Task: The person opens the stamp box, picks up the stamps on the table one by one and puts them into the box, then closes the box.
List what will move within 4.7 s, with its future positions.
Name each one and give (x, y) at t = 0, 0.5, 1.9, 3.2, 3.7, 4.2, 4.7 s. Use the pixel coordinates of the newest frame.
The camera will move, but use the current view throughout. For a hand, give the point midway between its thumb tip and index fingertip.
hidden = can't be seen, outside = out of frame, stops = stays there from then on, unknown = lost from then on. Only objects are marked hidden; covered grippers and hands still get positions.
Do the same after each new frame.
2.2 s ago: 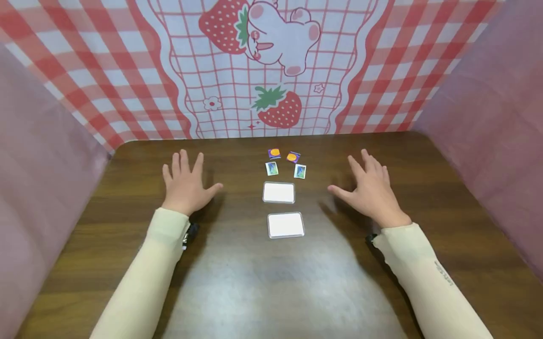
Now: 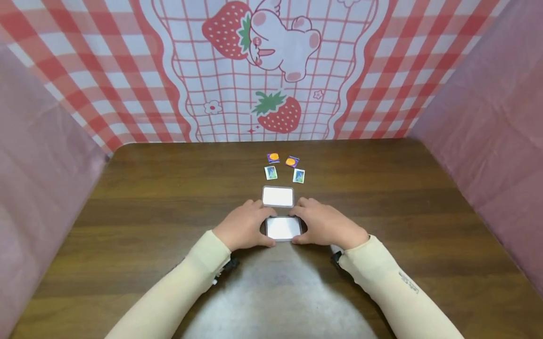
clear plastic box lid: (283, 228) (282, 226) (280, 220) (297, 198) (302, 194) (311, 190) (324, 185)
right hand: (296, 229) (295, 228) (294, 221) (310, 201) (316, 195) (326, 193) (337, 188)

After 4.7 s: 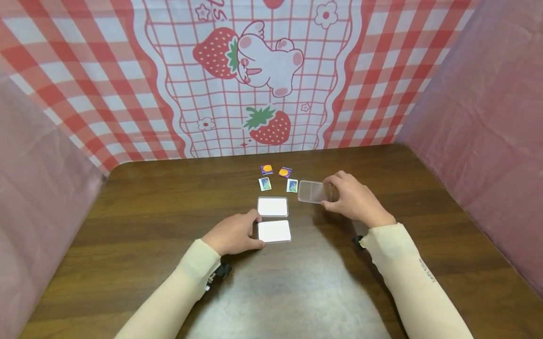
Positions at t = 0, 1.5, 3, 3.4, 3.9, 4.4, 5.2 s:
clear plastic box lid: (315, 192) (320, 200) stops
left hand: (268, 233) (267, 232) (267, 232) (267, 232) (267, 232) (267, 232) (259, 213)

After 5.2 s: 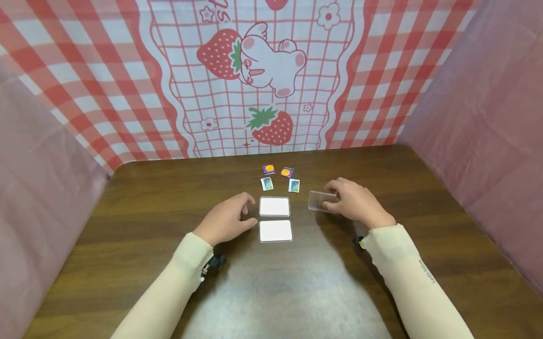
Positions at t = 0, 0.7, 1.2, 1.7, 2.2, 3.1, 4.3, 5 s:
left hand: (261, 212) (263, 207) (267, 205) (270, 206) (273, 207) (268, 208) stops
right hand: (329, 197) (329, 199) (329, 200) (326, 202) (314, 200) (288, 203) stops

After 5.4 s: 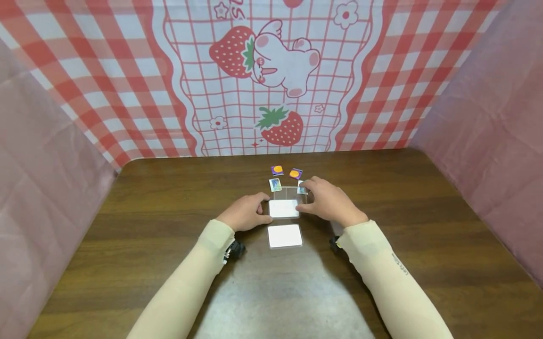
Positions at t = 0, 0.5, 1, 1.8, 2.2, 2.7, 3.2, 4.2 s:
clear plastic box lid: (289, 198) (300, 191) (324, 193) (333, 227) (340, 226) stops
left hand: (277, 208) (277, 208) (278, 209) (278, 209) (277, 209) (273, 228) (279, 239) (277, 233)
right hand: (302, 199) (314, 195) (338, 199) (354, 230) (356, 233) (354, 224) (347, 207) (345, 197)

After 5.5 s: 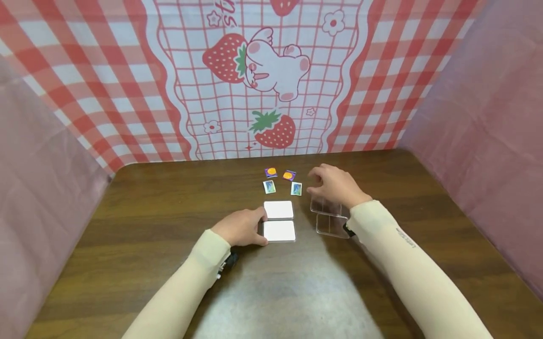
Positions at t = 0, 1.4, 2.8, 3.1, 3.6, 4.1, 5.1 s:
blue-green postage stamp: (296, 189) (296, 188) (305, 189) (307, 192) (307, 192) (297, 201) (288, 229)
right hand: (313, 185) (300, 188) (309, 192) (310, 194) (311, 194) (300, 203) (293, 229)

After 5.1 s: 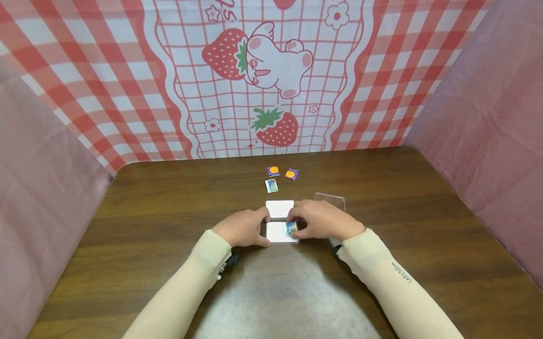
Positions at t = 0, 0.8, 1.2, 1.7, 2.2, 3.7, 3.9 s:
right hand: (296, 229) (294, 233) (294, 234) (296, 230) (311, 201) (319, 191) (316, 188)

